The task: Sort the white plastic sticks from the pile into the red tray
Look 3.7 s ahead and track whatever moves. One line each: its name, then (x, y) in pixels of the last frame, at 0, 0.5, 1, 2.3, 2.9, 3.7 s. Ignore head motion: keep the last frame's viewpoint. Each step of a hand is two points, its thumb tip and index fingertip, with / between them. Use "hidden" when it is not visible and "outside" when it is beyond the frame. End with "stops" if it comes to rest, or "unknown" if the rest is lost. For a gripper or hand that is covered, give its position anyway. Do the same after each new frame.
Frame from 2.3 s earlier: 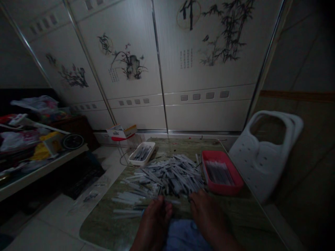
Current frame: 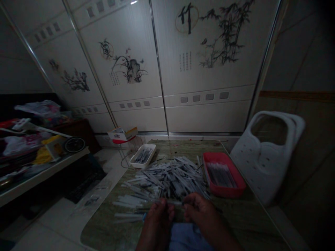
right hand: (184, 205)/(184, 204) (185, 202)/(185, 210) (185, 205)/(185, 210) (185, 204)/(189, 217) (185, 204)/(190, 220) (185, 200)/(186, 216)

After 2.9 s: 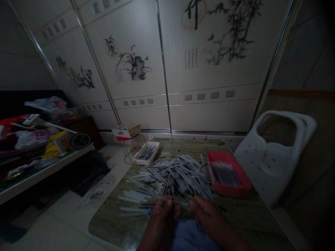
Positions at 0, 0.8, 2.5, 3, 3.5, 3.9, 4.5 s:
white plastic stick: (181, 203) (180, 202) hidden (184, 184) (181, 187) (181, 189) (179, 192)
left hand: (172, 202)/(171, 200) (172, 201)/(172, 200) (162, 190)/(163, 184) (161, 190)/(163, 188) (162, 180)/(159, 178) (165, 182)/(162, 180) (173, 184)/(170, 183)

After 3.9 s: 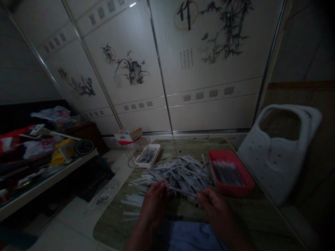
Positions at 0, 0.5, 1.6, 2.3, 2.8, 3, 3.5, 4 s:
white plastic stick: (182, 191) (180, 194) (179, 192) (191, 190) (195, 188) (202, 183) (231, 168) (239, 171)
left hand: (166, 184)/(163, 183) (173, 186)/(171, 186) (165, 183)/(162, 182) (183, 182)/(167, 175) (190, 180)/(175, 172) (198, 176)/(193, 171) (224, 169)/(220, 159) (228, 170)/(223, 162)
right hand: (199, 193)/(199, 203) (191, 202)/(187, 199) unknown

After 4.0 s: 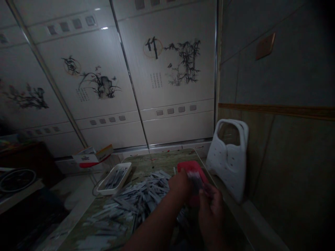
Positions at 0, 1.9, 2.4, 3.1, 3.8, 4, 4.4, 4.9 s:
thin black stick: hidden hidden (125, 224) (161, 227) (175, 212) (176, 211) (177, 210) (176, 205)
left hand: (191, 182)/(187, 176) (127, 232)/(127, 234) (117, 234)/(118, 239) (152, 240)/(155, 244) (155, 206)/(161, 200) (157, 203)/(160, 199) (157, 204)/(160, 202) (146, 226)/(151, 221)

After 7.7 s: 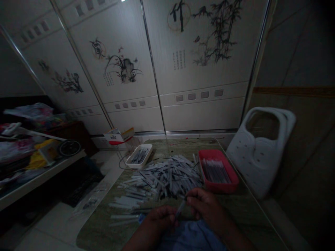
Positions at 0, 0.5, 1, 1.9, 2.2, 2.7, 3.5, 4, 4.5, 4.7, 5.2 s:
white plastic stick: (180, 210) (180, 210) (181, 212) (181, 213) (181, 212) (181, 214) (180, 214) (182, 212) (183, 212) (182, 212) (185, 195)
left hand: (176, 218)/(179, 220) (177, 218)/(180, 219) (178, 221)/(180, 221) (178, 222)/(179, 220) (178, 223)/(179, 220) (177, 223)/(179, 220) (178, 224)/(179, 220) (180, 219)/(180, 230) (184, 223)/(177, 226) (183, 222)/(176, 223) (157, 199)/(158, 197)
right hand: (188, 197)/(187, 199) (189, 199)/(187, 201) (187, 201)/(189, 204) (185, 198)/(192, 209) (186, 198)/(190, 209) (185, 198)/(192, 211) (184, 200)/(192, 212) (184, 197)/(192, 210) (184, 197)/(193, 211) (183, 200)/(187, 209) (198, 185)/(197, 194)

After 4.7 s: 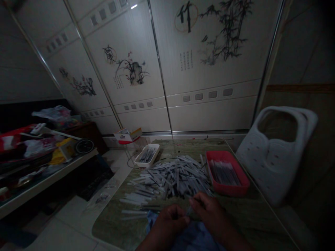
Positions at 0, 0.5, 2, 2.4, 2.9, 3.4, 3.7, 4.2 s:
white plastic stick: (189, 211) (193, 195) (190, 188) (190, 190) (189, 190) (183, 195) (180, 197) (180, 198)
left hand: (191, 220)/(184, 222) (166, 197)/(166, 195) (170, 187)/(173, 189) (172, 188)/(175, 193) (172, 188)/(174, 195) (171, 188)/(172, 186) stops
right hand: (191, 199)/(195, 209) (206, 185)/(205, 194) (211, 183)/(208, 187) (209, 183)/(205, 186) (208, 184)/(204, 188) (193, 200)/(195, 203) (189, 205)/(186, 207) (186, 206)/(183, 208)

